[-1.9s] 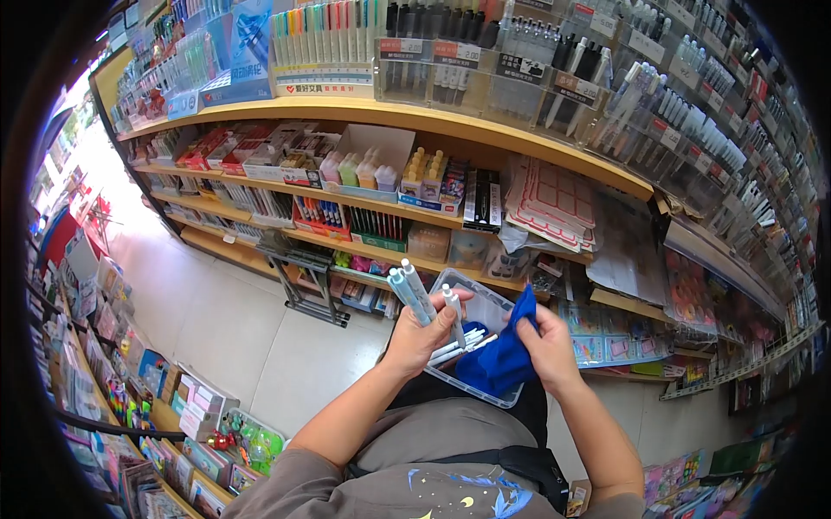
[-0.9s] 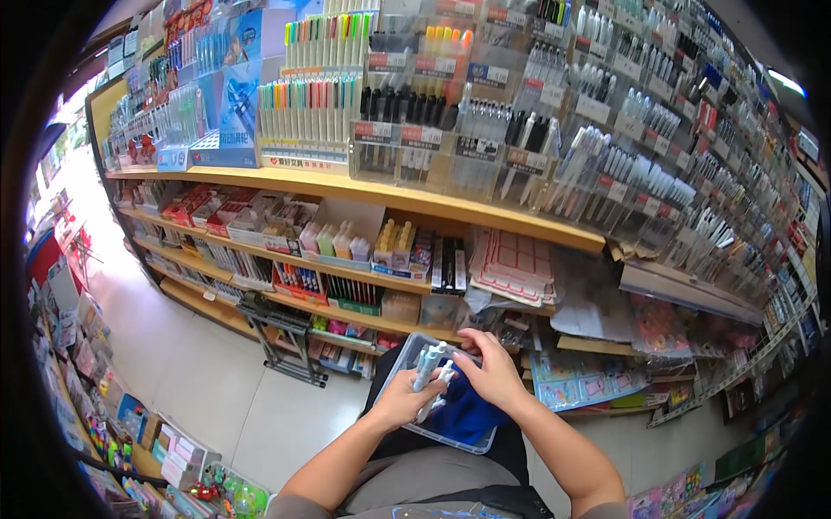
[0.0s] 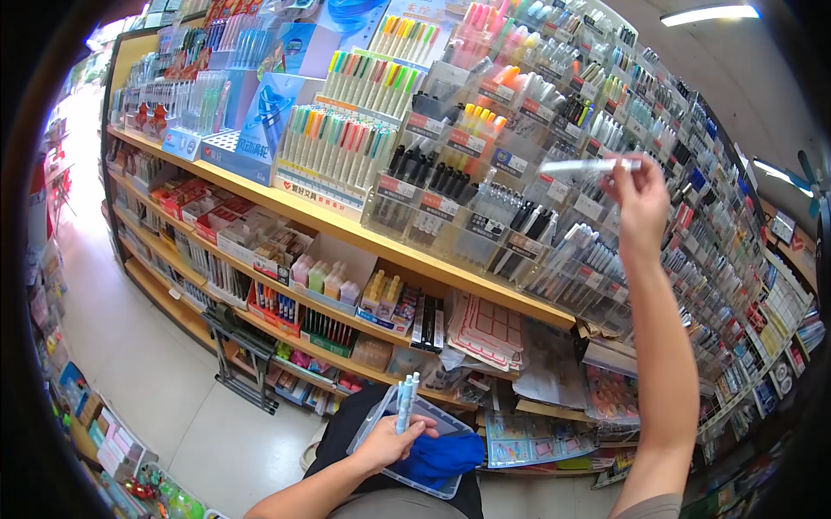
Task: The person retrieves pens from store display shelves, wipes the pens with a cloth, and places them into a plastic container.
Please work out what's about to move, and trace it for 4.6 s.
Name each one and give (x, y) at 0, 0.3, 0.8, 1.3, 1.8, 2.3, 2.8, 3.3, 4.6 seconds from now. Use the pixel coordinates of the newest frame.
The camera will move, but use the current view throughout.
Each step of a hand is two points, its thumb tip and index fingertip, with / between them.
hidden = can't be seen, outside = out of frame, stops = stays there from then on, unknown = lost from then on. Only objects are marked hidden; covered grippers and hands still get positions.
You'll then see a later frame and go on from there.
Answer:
blue cloth: (441, 458) (441, 458) (441, 458) (441, 458) (441, 458) (441, 458) (419, 463) (455, 435) (441, 423)
white pen: (587, 166) (552, 121) (537, 145) stops
white pen: (412, 398) (415, 403) (409, 399) (413, 402) (413, 402) (393, 387) (425, 399) (433, 419) (427, 399)
light blue pen: (403, 404) (405, 408) (400, 404) (405, 406) (403, 406) (396, 391) (406, 399) (420, 412) (407, 401)
left hand: (423, 425)/(433, 426) (425, 427)/(435, 430) (418, 423)/(430, 426) (421, 426)/(432, 429) (421, 426)/(431, 428) (408, 414)/(415, 410) (418, 420)/(427, 413) (432, 435)/(437, 428) (420, 423)/(424, 412)
right hand: (617, 163)/(619, 159) (563, 107)/(570, 103) (537, 130)/(538, 120) (539, 152)/(534, 146) (512, 140)/(516, 139) (473, 273)/(480, 278) (426, 439)/(430, 436) (455, 403)/(464, 396) (464, 392)/(461, 385)

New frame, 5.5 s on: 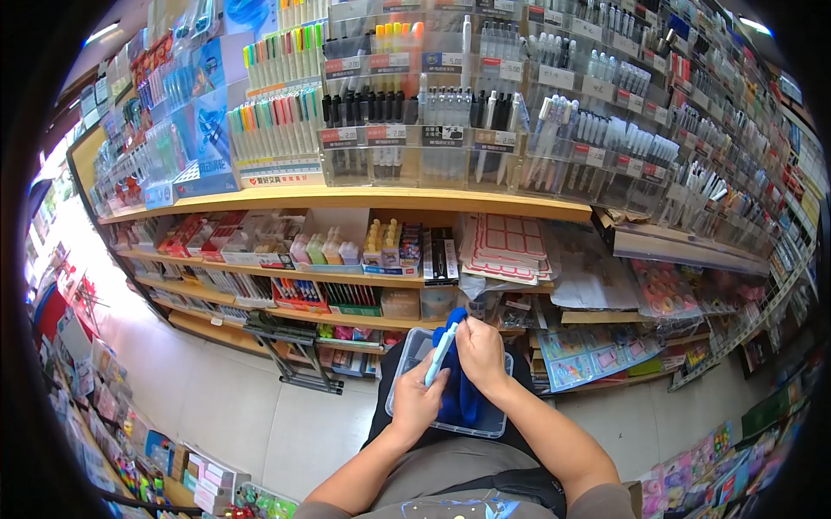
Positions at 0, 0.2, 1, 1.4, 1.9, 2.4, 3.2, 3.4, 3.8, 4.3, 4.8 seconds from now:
blue cloth: (457, 376) (457, 387) (454, 376) (449, 369) (445, 397) (440, 401) (454, 400) (459, 400) (470, 393) (441, 397) (450, 392)
white pen: (449, 341) (448, 332) (451, 330) (450, 330) (427, 348) (424, 363) (429, 350) (430, 349) (422, 348) stops
light blue pen: (439, 357) (435, 358) (423, 346) (423, 347) (401, 349) (374, 342) (395, 344) (397, 342) (381, 338) (388, 340) (378, 339)
left hand: (447, 375)/(444, 348) (445, 373)/(442, 377) (438, 368)/(446, 376) (440, 369)/(449, 381) (428, 356)/(448, 350) (407, 346)/(428, 336) (427, 354)/(447, 356) (429, 356)/(445, 363) (416, 349)/(432, 352) (419, 349)/(437, 353) (410, 345)/(431, 348)
right hand: (457, 325)/(460, 335) (448, 339)/(451, 345) (446, 346)/(441, 331) (446, 351)/(437, 343) (439, 367)/(433, 360) (452, 393)/(457, 392) (455, 376)/(440, 381) (458, 373)/(440, 379) (476, 366)/(461, 366) (449, 387)/(453, 385) (456, 369)/(445, 367)

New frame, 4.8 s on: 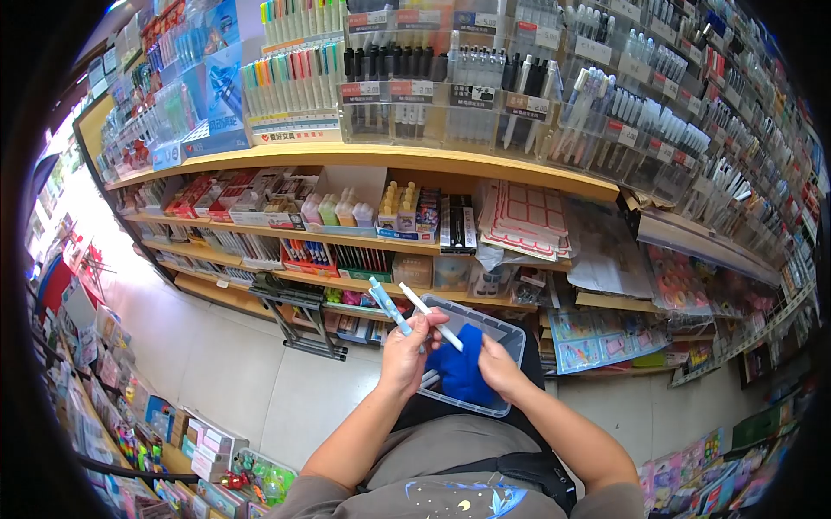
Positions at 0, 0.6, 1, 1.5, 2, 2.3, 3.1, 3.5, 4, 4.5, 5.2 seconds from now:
blue cloth: (461, 367) (466, 385) (466, 385) (466, 385) (466, 385) (466, 385) (466, 374) (449, 326) (451, 327) (454, 317) (463, 316)
white pen: (430, 315) (460, 335) (517, 215) outside outside outside stops
light blue pen: (390, 306) (435, 321) (428, 317) (439, 323) (433, 321) (433, 321) (424, 309) (443, 313) (456, 334) (450, 333) (463, 309)
left hand: (424, 315)/(446, 319) (455, 338)/(468, 349) (450, 335)/(468, 341) (455, 341)/(474, 353) (448, 337)/(466, 349) (449, 338)/(466, 349) (445, 330)/(457, 340) (464, 351)/(465, 355) (465, 347)/(460, 351) (443, 333)/(458, 354) (446, 332)/(455, 345)
right hand: (469, 343)/(457, 341) (465, 329)/(465, 310) (527, 175)/(529, 181) outside outside outside (485, 349)/(492, 345) (451, 325)/(453, 317) (466, 284)/(461, 284) (479, 288)/(473, 269) (506, 268)/(495, 257)

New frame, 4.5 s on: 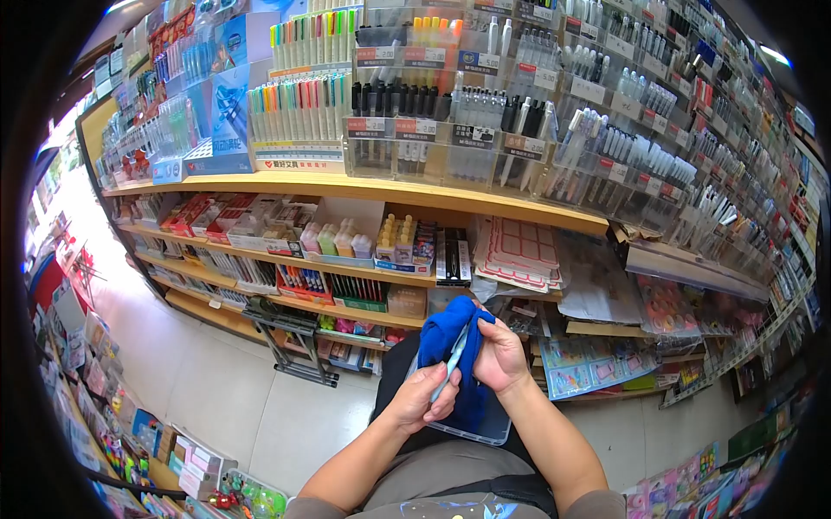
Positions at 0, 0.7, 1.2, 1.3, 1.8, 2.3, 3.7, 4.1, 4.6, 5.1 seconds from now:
blue cloth: (454, 348) (462, 346) (433, 339) (430, 340) (427, 344) (442, 352) (451, 409) (461, 410) (481, 412) (454, 409)
light blue pen: (449, 362) (461, 340) (435, 326) (437, 331) (444, 329) (449, 325) (435, 363) (439, 367) (442, 370) (433, 360)
left hand: (442, 362)/(456, 382) (444, 361)/(453, 373) (443, 360)/(447, 360) (446, 364)/(445, 366) (444, 367)/(446, 369) (416, 345)/(429, 332) (447, 361)/(434, 362) (436, 353)/(431, 359) (414, 344)/(418, 349) (427, 347)/(433, 334)
right hand: (476, 320)/(471, 303) (501, 301)/(491, 291) (438, 343)/(445, 319) (438, 339)/(446, 321) (444, 344)/(443, 342) (450, 333)/(445, 326) (448, 383)/(445, 390) (464, 392)/(467, 403) (500, 388)/(485, 392) (453, 382)/(444, 392)

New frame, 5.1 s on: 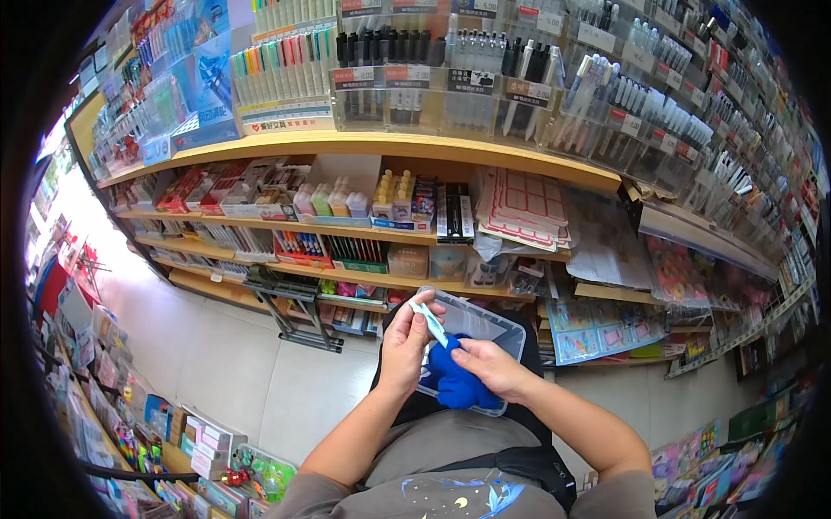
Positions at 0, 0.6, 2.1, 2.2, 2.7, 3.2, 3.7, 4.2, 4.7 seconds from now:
blue cloth: (457, 376) (469, 381) (464, 367) (464, 367) (464, 367) (464, 367) (464, 367) (519, 293) (580, 309)
light blue pen: (432, 324) (433, 327) outside outside outside outside hidden hidden hidden
bunch of white pens: (446, 355) (446, 355) (446, 355) (446, 355) (446, 355) (446, 355) (446, 355) (446, 355) (465, 356)
left hand: (425, 310)/(432, 296) (418, 310)/(422, 295) (445, 331)/(443, 307) (447, 334)/(447, 310) (444, 336)/(451, 318) (441, 334)/(449, 319) (405, 306)/(413, 300) (442, 329)/(437, 316) (442, 392)/(436, 360)
right hand: (454, 348)/(445, 359) (477, 361)/(478, 368) outside outside outside outside (441, 287)/(439, 270) (570, 272)/(559, 272) (634, 269)/(608, 268)

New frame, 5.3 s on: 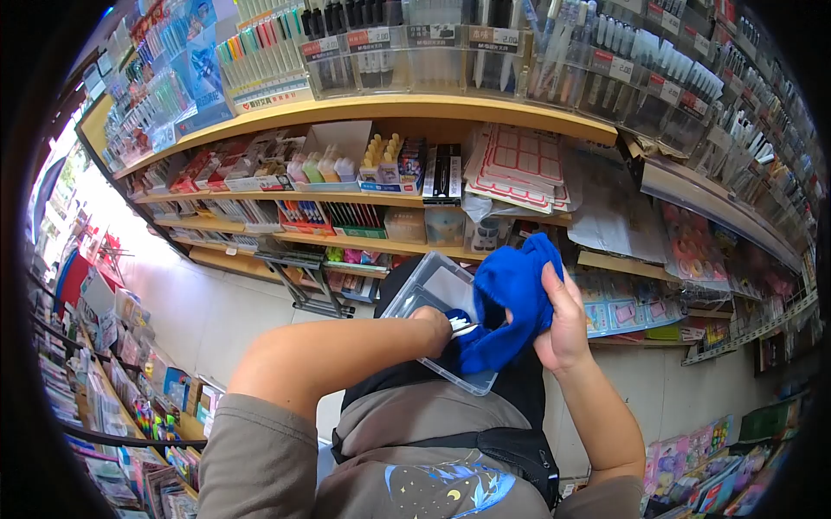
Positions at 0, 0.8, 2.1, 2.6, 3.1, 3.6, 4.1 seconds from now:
blue cloth: (510, 301) (488, 336) (444, 299) (428, 296) (426, 296) (428, 281) (421, 284)
bunch of white pens: (461, 327) (459, 279) (413, 272) (393, 266) stops
left hand: (429, 350)/(431, 340) (447, 300)/(439, 298) (420, 302)/(419, 305) (415, 301)/(412, 289) (406, 290)/(408, 288) (396, 290)/(401, 289) (402, 294)/(402, 291)
right hand: (552, 261)/(532, 245) (523, 308)/(503, 294) (461, 246)/(453, 255) (426, 261)/(438, 252) (424, 268)/(424, 262) (435, 255)/(432, 244) (425, 261)/(419, 262)

